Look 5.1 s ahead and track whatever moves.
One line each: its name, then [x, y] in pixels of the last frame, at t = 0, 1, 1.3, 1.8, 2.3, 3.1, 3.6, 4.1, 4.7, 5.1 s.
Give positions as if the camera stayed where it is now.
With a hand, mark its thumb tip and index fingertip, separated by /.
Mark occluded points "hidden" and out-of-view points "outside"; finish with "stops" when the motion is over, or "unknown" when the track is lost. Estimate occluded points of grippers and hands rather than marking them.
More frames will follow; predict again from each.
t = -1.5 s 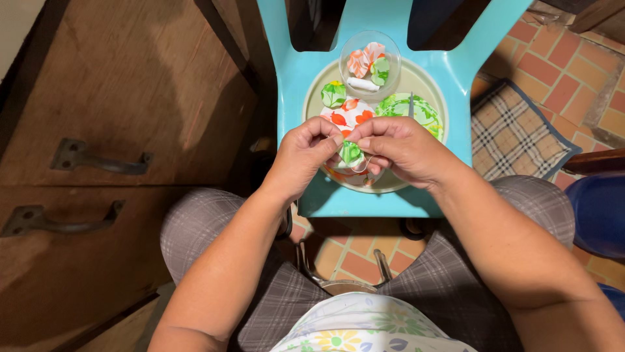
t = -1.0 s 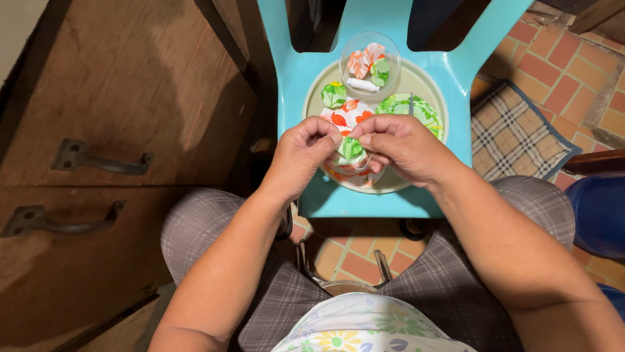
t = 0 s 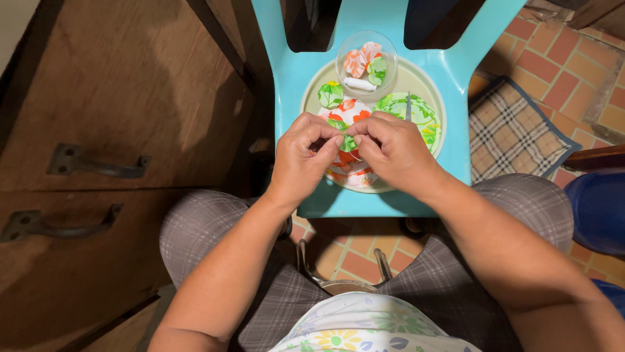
green floral fabric circle: [346, 140] [350, 150] [349, 151] [350, 155] [353, 149] [352, 149] [350, 145] [353, 148] [354, 152] [353, 156]

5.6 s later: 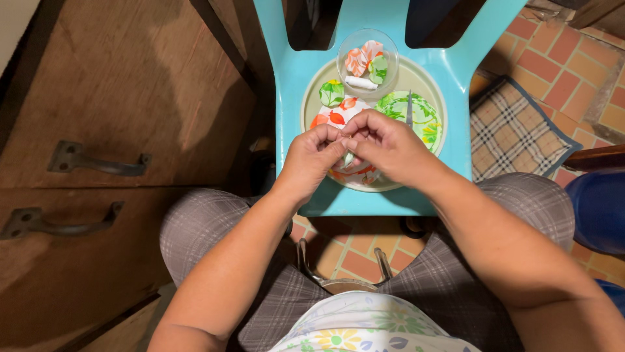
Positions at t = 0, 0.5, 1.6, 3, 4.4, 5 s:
green floral fabric circle: [349, 157] [348, 160] [354, 157] [350, 138] stops
sewing needle with white thread: hidden hidden [405, 81] hidden [350, 137] [352, 137]
left hand: [347, 141]/[349, 143] [349, 143]/[346, 147] [343, 140]/[343, 144] [338, 136]/[343, 129] [330, 129]/[339, 138] [337, 136]/[342, 142]
right hand: [349, 144]/[346, 135] [349, 142]/[351, 135] [417, 80]/[417, 84] [352, 141]/[352, 136] [359, 142]/[359, 138] [361, 140]/[361, 137]

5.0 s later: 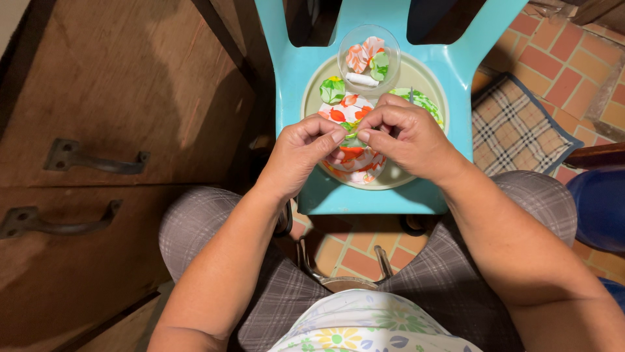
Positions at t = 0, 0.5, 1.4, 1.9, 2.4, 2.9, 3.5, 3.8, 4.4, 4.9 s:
sewing needle with white thread: [354, 134] [355, 133] [373, 101] [359, 125] [349, 128] stops
left hand: [338, 132]/[344, 138] [339, 133]/[343, 139] [339, 132]/[338, 132] [331, 128]/[332, 127] [329, 127]/[329, 128] [327, 126]/[326, 128] [327, 127]/[327, 128] [329, 127]/[329, 129] [334, 136]/[336, 135] [342, 141]/[341, 138]
right hand: [364, 137]/[363, 133] [364, 136]/[363, 135] [380, 110]/[373, 98] [370, 130]/[368, 125] [364, 136]/[357, 129] [364, 138]/[357, 129] [364, 137]/[357, 128] [364, 137]/[357, 129] [361, 141]/[348, 124] [363, 139]/[356, 131]

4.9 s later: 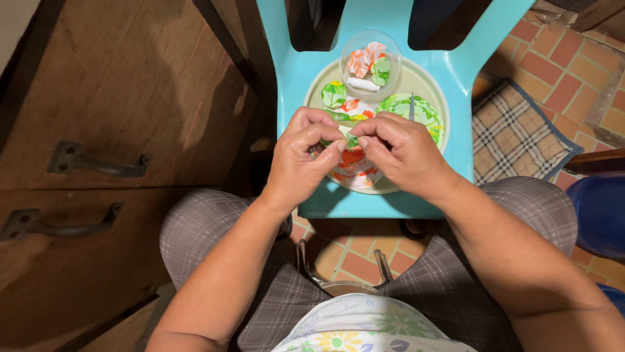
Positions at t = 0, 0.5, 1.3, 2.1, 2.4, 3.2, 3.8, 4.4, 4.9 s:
green floral fabric circle: [346, 133] [348, 141] [350, 149] [354, 149] [353, 149] [347, 130] [351, 143] [354, 148] [357, 152]

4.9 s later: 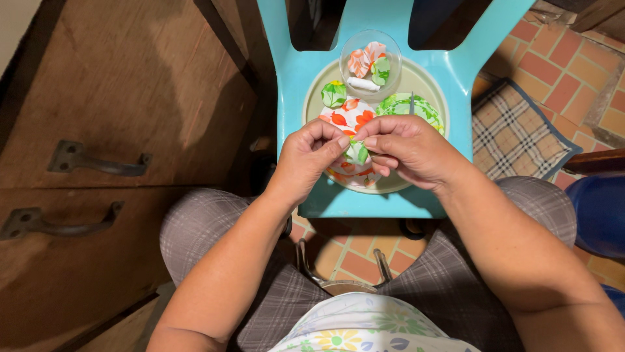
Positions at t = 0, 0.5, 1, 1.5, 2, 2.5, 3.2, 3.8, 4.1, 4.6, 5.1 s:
green floral fabric circle: [356, 152] [355, 146] [351, 138] [352, 142] [355, 151] [356, 154] [352, 156] [366, 170] [365, 164] [362, 154] [359, 147]
sewing needle with white thread: [354, 140] [357, 137] [354, 136] [352, 136] [352, 138] [352, 140] [361, 126] [369, 114] [388, 96] [404, 85] [402, 91]
left hand: [345, 141]/[343, 144] [340, 139]/[338, 143] [342, 143]/[339, 142] [344, 142]/[341, 143] [340, 140]/[340, 141] [342, 140]/[343, 143] [349, 143]/[351, 143] [356, 153]/[355, 154] [351, 146]/[350, 150] [345, 143]/[346, 146] [342, 140]/[343, 142]
right hand: [370, 142]/[359, 143] [372, 141]/[361, 139] [370, 140]/[359, 140] [364, 141]/[355, 139] [369, 141]/[357, 139] [371, 143]/[359, 141] [354, 145]/[353, 139] [378, 116]/[376, 115] [400, 96]/[397, 96] [416, 86]/[413, 87] [413, 92]/[409, 92]

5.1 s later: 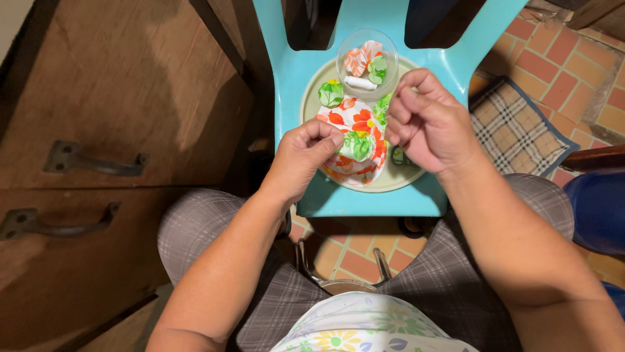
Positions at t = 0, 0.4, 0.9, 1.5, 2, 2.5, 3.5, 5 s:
green floral fabric circle: [356, 146] [356, 144] [352, 140] [346, 132] [345, 133] [345, 133] [345, 133] [348, 139]
sewing needle with white thread: [398, 89] [397, 91] [392, 96] [348, 135] [347, 134] [347, 134] [348, 130] [353, 132]
right hand: [410, 90]/[406, 89] [413, 93]/[410, 93] [404, 99]/[398, 93] [360, 142]/[357, 138] [363, 143]/[354, 135] [363, 143]/[354, 136] [361, 140]/[354, 130] [368, 140]/[360, 131]

